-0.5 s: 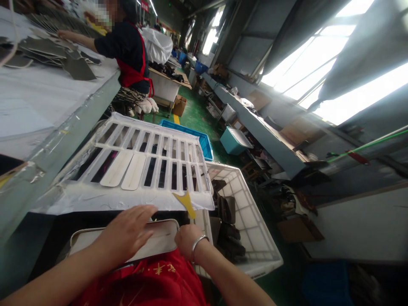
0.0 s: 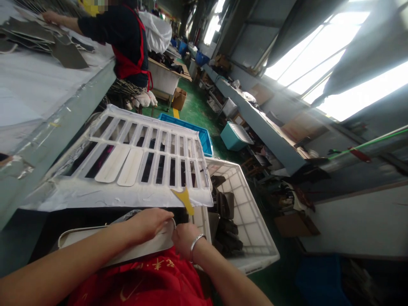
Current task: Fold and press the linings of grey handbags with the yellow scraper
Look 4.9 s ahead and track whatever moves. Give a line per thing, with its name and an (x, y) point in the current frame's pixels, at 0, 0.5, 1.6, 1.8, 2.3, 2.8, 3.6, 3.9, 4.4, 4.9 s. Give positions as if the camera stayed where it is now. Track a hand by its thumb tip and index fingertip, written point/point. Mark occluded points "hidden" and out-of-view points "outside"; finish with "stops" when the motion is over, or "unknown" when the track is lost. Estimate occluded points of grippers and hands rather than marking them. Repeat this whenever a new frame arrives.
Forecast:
grey handbag with white lining: (121, 244) (108, 249) (117, 245) (123, 244) (117, 244) (131, 250) (119, 247) (119, 249) (113, 245) (119, 242)

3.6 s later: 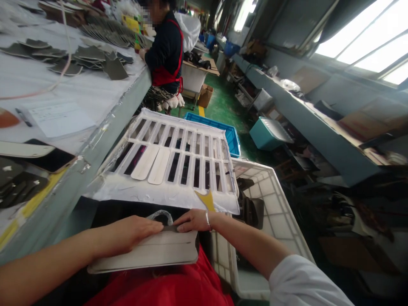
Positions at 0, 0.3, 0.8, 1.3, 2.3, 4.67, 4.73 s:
grey handbag with white lining: (147, 249) (147, 251) (142, 246) (147, 243) (146, 251) (145, 240) (144, 241)
left hand: (146, 236)/(166, 232) (146, 237)/(164, 231) (103, 240)/(128, 231) (91, 249)/(123, 233) (163, 261)/(168, 260) (126, 258)/(125, 257) (123, 257)/(123, 256)
right hand: (179, 231)/(173, 225) (165, 230)/(159, 228) (132, 229)/(125, 229) (140, 228)/(135, 225) (188, 257)/(185, 260) (155, 247)/(140, 263) (153, 247)/(138, 263)

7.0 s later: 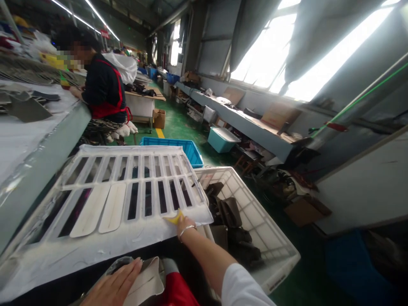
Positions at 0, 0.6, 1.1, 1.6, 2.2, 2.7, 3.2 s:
grey handbag with white lining: (131, 287) (112, 287) (114, 272) (112, 293) (115, 295) outside outside
yellow scraper: (175, 219) (169, 241) (159, 233) (160, 236) (160, 246) (155, 257) hidden
left hand: outside/(141, 270) (144, 270)/(163, 250) (144, 232)/(157, 238) (146, 249)/(152, 263) (148, 258)/(156, 266) (142, 274)/(147, 258) outside/(148, 264)
right hand: (179, 222)/(181, 217) (170, 241)/(185, 246) (147, 234)/(157, 239) (138, 245)/(150, 247) (137, 252)/(150, 257) (125, 259)/(137, 258) unknown

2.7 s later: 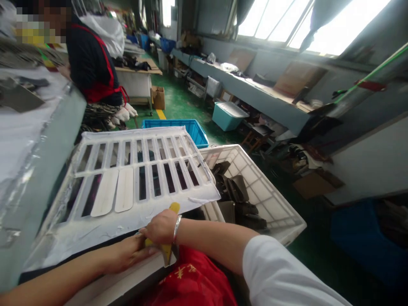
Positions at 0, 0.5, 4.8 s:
grey handbag with white lining: (124, 276) (116, 297) (124, 300)
yellow scraper: (166, 235) hidden (179, 246)
left hand: (155, 249)/(159, 236) (166, 289)/(160, 241) (163, 283)/(164, 240)

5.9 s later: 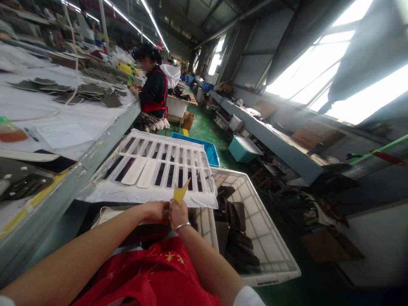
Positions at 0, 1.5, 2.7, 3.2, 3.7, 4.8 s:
grey handbag with white lining: (139, 226) (135, 208) (138, 211) (133, 216) (131, 219) (140, 213)
yellow scraper: hidden (115, 193) (134, 200) (147, 221) (97, 259) (84, 250)
left hand: (168, 223)/(172, 208) (102, 195)/(111, 209) (124, 196)/(130, 192) (85, 204)/(98, 207) (84, 202)/(107, 203) (99, 198)/(115, 201)

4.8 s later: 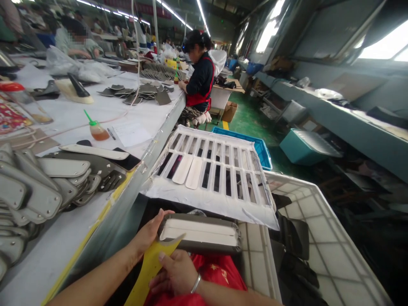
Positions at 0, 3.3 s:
yellow scraper: (152, 268) (241, 209)
left hand: (162, 210)/(173, 211) (176, 211)/(179, 215)
right hand: (158, 248)/(152, 260) (242, 203)/(246, 207)

